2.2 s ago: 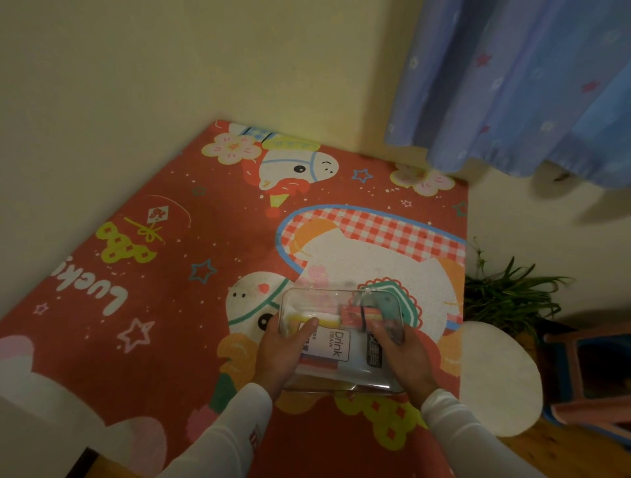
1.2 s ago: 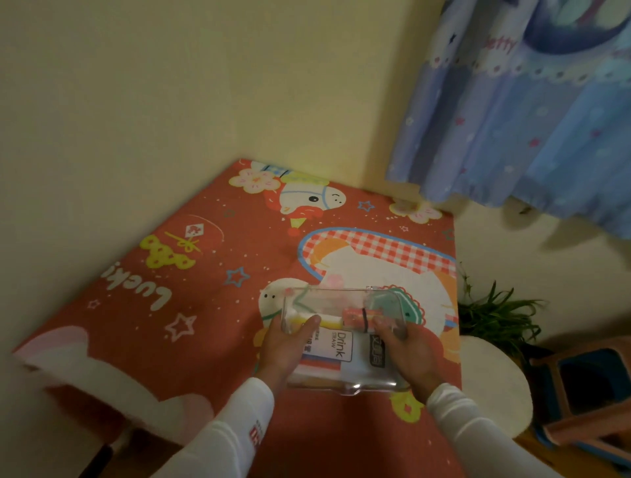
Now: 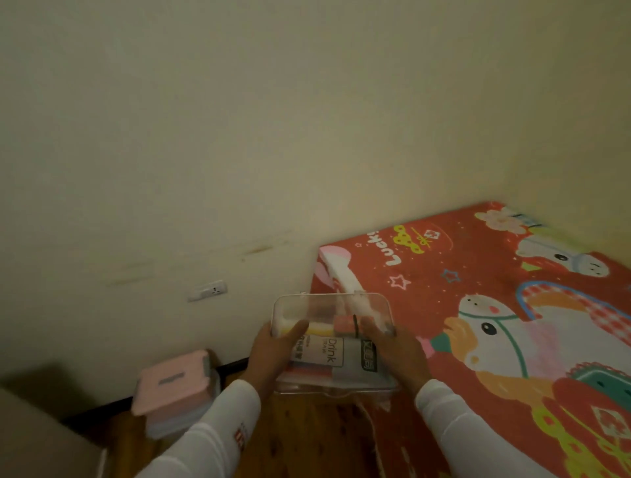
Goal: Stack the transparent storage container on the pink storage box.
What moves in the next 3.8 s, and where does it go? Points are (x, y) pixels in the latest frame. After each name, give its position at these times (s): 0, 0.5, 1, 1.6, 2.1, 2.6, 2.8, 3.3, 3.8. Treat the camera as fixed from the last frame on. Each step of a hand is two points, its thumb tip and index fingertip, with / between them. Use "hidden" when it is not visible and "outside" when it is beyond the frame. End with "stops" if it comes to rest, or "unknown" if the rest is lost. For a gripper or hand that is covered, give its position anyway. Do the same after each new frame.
clear plastic box of drink straws: (333, 344) (195, 343) (143, 340) (148, 319) (156, 352) (166, 367) (167, 369) (169, 375) (172, 380)
left hand: (305, 319)/(297, 323) (143, 327)/(145, 331) (86, 328)/(86, 333) (105, 303)/(102, 303) (119, 332)/(117, 334) (132, 353)/(132, 355) (133, 355)/(133, 356) (136, 361)/(135, 363) (140, 367)/(137, 367)
right hand: (362, 316)/(368, 338) (202, 312)/(220, 333) (137, 305)/(163, 319) (148, 284)/(165, 293) (156, 316)/(170, 322) (167, 336)/(181, 342) (168, 339)/(182, 344) (168, 344)/(183, 349) (173, 350)/(185, 353)

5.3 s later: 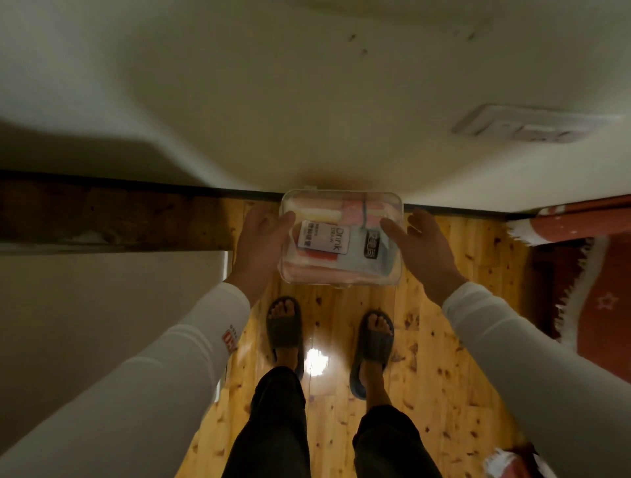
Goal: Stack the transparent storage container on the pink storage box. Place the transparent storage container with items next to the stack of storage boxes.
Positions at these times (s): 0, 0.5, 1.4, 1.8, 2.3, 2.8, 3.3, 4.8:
left hand: (289, 212)/(269, 200) (262, 207)/(229, 170) unknown
right hand: (386, 221)/(403, 212) (360, 231)/(398, 201) unknown

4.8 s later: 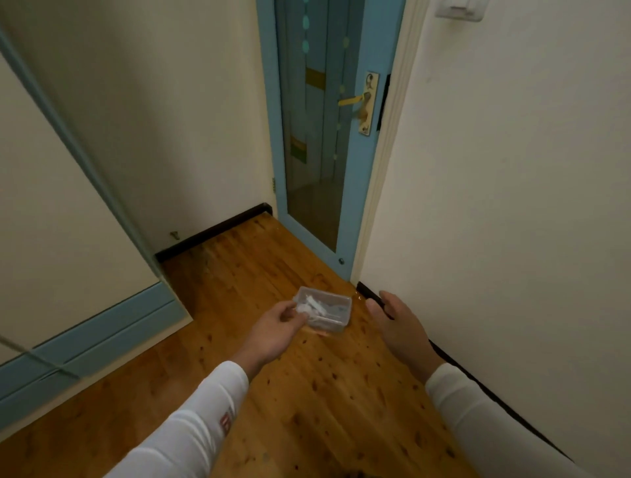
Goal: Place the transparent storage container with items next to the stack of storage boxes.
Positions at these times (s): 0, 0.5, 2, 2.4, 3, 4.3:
translucent container with white and grey items: (322, 309) (322, 309) (322, 309) (322, 309) (324, 309) (328, 294)
left hand: (305, 309)/(297, 297) (330, 241)/(323, 241) (311, 289)/(305, 282) (312, 294)/(298, 287) (312, 294)/(296, 295) (314, 277)/(302, 280)
right hand: (366, 298)/(366, 297) (372, 228)/(378, 231) (339, 281)/(352, 283) (339, 295)/(356, 302) (341, 298)/(348, 305) (348, 281)/(352, 293)

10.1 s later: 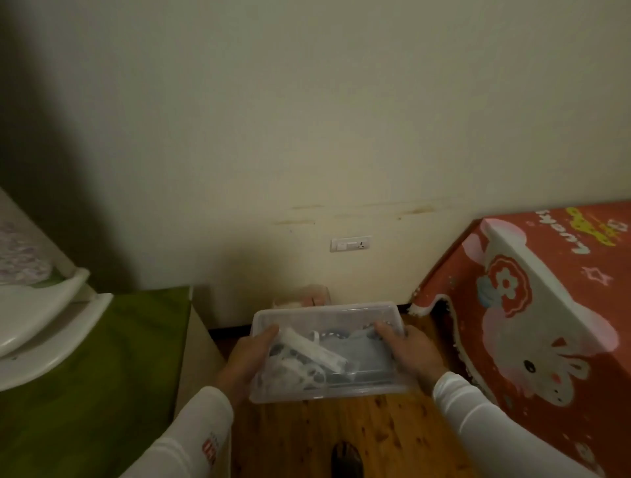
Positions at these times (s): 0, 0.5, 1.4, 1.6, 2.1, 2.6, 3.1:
translucent container with white and grey items: (329, 352) (317, 297) (305, 281) stops
left hand: (280, 325)/(281, 337) (274, 282)/(273, 297) (272, 271)/(266, 282) (271, 272)/(264, 283) (271, 271)/(266, 281) (273, 274)/(265, 282) (270, 266)/(251, 285)
right hand: (375, 321)/(377, 336) (347, 266)/(350, 282) (329, 259)/(337, 272) stops

